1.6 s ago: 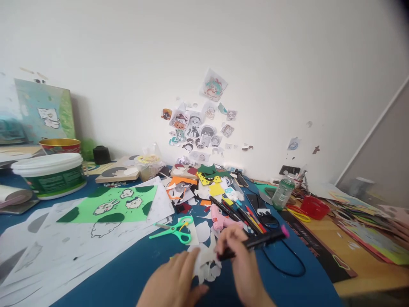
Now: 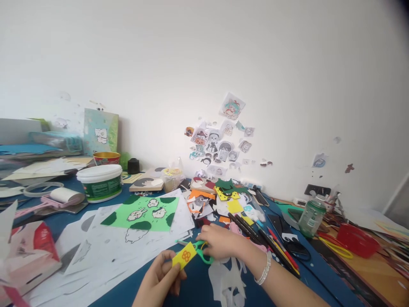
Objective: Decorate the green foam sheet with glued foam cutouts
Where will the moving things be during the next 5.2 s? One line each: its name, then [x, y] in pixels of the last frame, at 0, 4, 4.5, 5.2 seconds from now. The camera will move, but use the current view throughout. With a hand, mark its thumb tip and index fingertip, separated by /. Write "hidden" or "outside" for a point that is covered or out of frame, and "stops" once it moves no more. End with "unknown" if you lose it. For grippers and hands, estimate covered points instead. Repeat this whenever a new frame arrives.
green scissors: [199, 248] hidden outside outside
yellow foam piece: [184, 256] [209, 286] [208, 291] [211, 295]
left hand: [181, 256]/[177, 259] [204, 282]/outside [206, 281]/outside [209, 287]/outside

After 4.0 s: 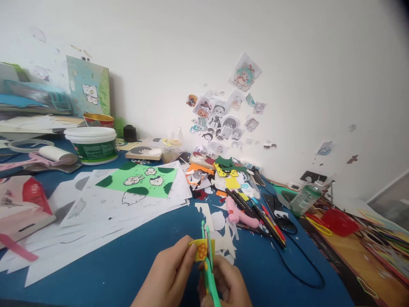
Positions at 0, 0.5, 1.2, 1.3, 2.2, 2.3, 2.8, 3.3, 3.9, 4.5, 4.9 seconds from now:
green scissors: hidden [209, 269] [211, 273] [210, 271] [204, 282] [206, 277] [208, 267] [208, 273] [208, 277] [209, 273] [209, 270]
yellow foam piece: [202, 250] [201, 254] [204, 257] [203, 257] [195, 268] [196, 263] [197, 244] [197, 246] [200, 249] [202, 243] [200, 242]
left hand: [198, 246]/[189, 269] [200, 246]/[188, 269] [202, 251]/[191, 274] [201, 252]/[190, 275] [194, 259]/[190, 284] [196, 258]/[190, 278] [199, 248]/[197, 266] [200, 247]/[196, 269] [198, 249]/[194, 270] [199, 244]/[194, 265] [199, 247]/[196, 266]

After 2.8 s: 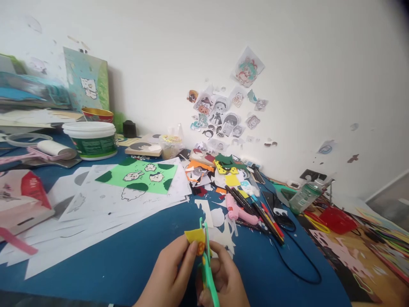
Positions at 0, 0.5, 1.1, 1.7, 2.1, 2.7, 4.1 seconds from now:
green scissors: [207, 263] [207, 268] [207, 272] [208, 269] [208, 266] [207, 267] [212, 257]
yellow foam piece: [196, 240] [196, 242] [200, 244] [202, 239] [199, 238] [202, 242] [216, 238]
left hand: [199, 243]/[196, 261] [200, 243]/[195, 265] [198, 245]/[193, 265] [198, 240]/[193, 261] [198, 242]/[195, 262] [199, 239]/[194, 260] [204, 237]/[197, 253]
right hand: [195, 300]/[202, 245] [196, 306]/[203, 242] outside/[202, 241] [194, 305]/[202, 243] [203, 297]/[203, 240] [196, 296]/[207, 239] [202, 296]/[208, 237]

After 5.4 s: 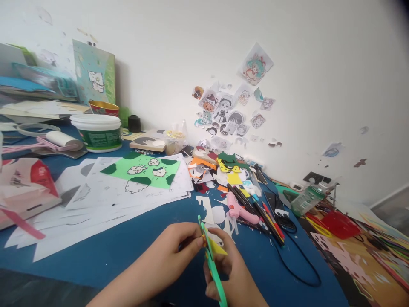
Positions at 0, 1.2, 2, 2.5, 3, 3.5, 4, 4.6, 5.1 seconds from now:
green scissors: [212, 259] [212, 256] [209, 256] [211, 248] [212, 252] [212, 257] [212, 258] [211, 255] [208, 216]
yellow foam piece: [217, 247] [217, 234] [216, 243] [217, 235] [218, 240] [217, 249] [217, 252] [216, 250] [201, 218]
small yellow and pink flower cutout: hidden hidden hidden hidden hidden hidden hidden [202, 237] [193, 208]
left hand: [205, 237]/[197, 254] [210, 233]/[199, 255] [206, 235]/[196, 254] [204, 235]/[204, 244] [204, 231]/[202, 246] [204, 233]/[195, 250] [202, 236]/[197, 249] [201, 232]/[197, 245] [195, 206]/[191, 216]
right hand: [203, 297]/[207, 233] [203, 279]/[207, 231] [198, 284]/[208, 234] [203, 268]/[211, 229] [204, 277]/[210, 233] [199, 290]/[207, 235] [203, 295]/[207, 238] [202, 285]/[206, 237] [200, 224]/[209, 207]

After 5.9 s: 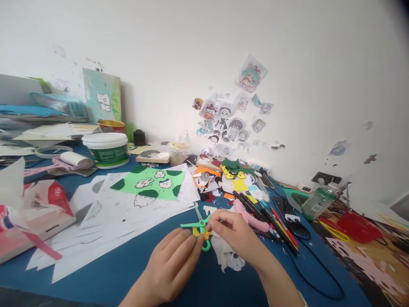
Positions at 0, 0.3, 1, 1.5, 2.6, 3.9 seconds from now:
small yellow and pink flower cutout: [205, 235] [206, 232] [199, 228] [203, 237] [199, 232] [201, 222]
pink glue gun: [249, 217] [249, 217] [249, 217] [249, 217] [249, 217] [239, 212]
left hand: [192, 255]/[207, 244] [196, 245]/[205, 235] [197, 223]/[195, 238] [201, 226]/[195, 247] [192, 235]/[198, 230] [199, 217]/[204, 223]
right hand: [208, 220]/[208, 232] [210, 229]/[210, 236] [207, 228]/[203, 229] [203, 240]/[201, 236] [204, 230]/[200, 231] [249, 221]/[242, 210]

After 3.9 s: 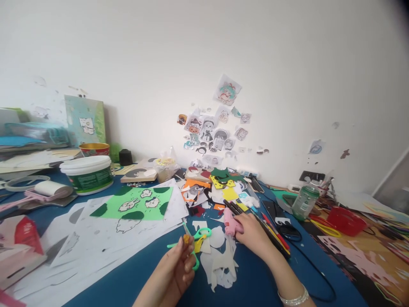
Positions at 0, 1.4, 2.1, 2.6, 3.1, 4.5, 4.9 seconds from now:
small yellow and pink flower cutout: [187, 240] [208, 227] [209, 229] [214, 234] [216, 242] [194, 246] [179, 208]
pink glue gun: [231, 223] [237, 223] [237, 223] [238, 219] [233, 221] [243, 225] [243, 225]
left hand: [184, 235]/[191, 241] [207, 224]/[210, 230] [209, 224]/[211, 232] [216, 230]/[217, 238] [216, 236]/[218, 256] [192, 240]/[195, 262] [168, 233]/[166, 226]
right hand: [241, 231]/[234, 221] [241, 225]/[239, 230] [241, 225]/[241, 230] [239, 220]/[242, 223] [239, 224]/[229, 217] [196, 244]/[196, 248] [183, 207]/[183, 212]

